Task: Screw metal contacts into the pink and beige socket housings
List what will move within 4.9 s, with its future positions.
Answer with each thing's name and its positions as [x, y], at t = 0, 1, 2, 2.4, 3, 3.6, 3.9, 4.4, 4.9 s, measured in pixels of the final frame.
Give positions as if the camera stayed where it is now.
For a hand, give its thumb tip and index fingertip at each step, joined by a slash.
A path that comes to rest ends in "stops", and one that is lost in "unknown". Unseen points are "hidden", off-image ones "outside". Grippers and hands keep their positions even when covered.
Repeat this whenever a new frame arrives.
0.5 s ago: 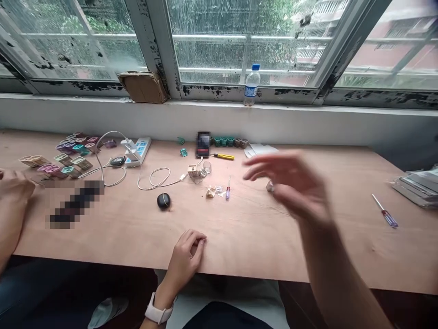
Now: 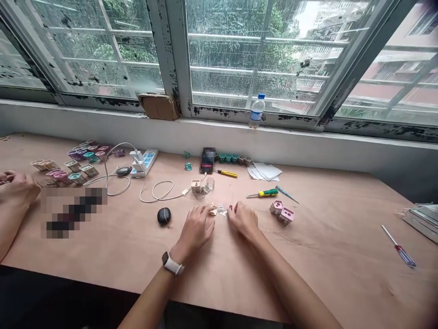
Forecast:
small red-handled screwdriver: [231, 205] [241, 196] [244, 199] [242, 200] [243, 199] [241, 200] [236, 201] stops
clear plastic socket part: [220, 209] [211, 200] [212, 200] [211, 199] [213, 202] [217, 206] [214, 207] stops
left hand: [212, 220]/[215, 212] [216, 201]/[214, 194] [217, 201]/[215, 196] [216, 200]/[215, 195] [218, 202]/[216, 197] [219, 210]/[222, 202] [218, 210]/[221, 203] [216, 209]/[220, 201] [218, 206]/[217, 200]
right hand: [231, 208]/[235, 211] [248, 188]/[246, 191] [248, 188]/[249, 194] [247, 188]/[248, 193] [248, 186]/[248, 194] [245, 188]/[244, 194] [239, 192]/[238, 199] [237, 194]/[236, 200] [240, 192]/[238, 198]

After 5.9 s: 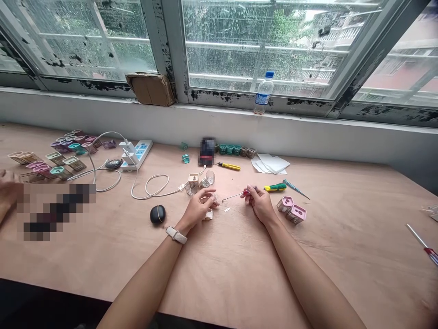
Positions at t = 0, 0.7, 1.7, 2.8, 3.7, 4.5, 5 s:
left hand: [218, 196]/[217, 191] [220, 199]/[219, 195] [224, 204]/[222, 194] [220, 198]/[219, 189] [221, 201]/[221, 195] [222, 203]/[220, 198] [226, 207]/[221, 199]

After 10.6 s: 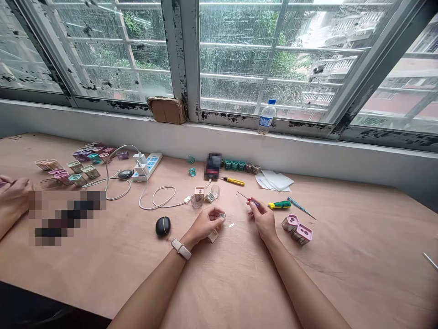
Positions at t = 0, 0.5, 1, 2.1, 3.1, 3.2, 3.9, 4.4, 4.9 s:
small red-handled screwdriver: [248, 199] [248, 200] [248, 201] [243, 211] stops
right hand: [250, 201]/[250, 197] [248, 202]/[248, 198] [253, 200]/[250, 201] [248, 205]/[242, 209] stops

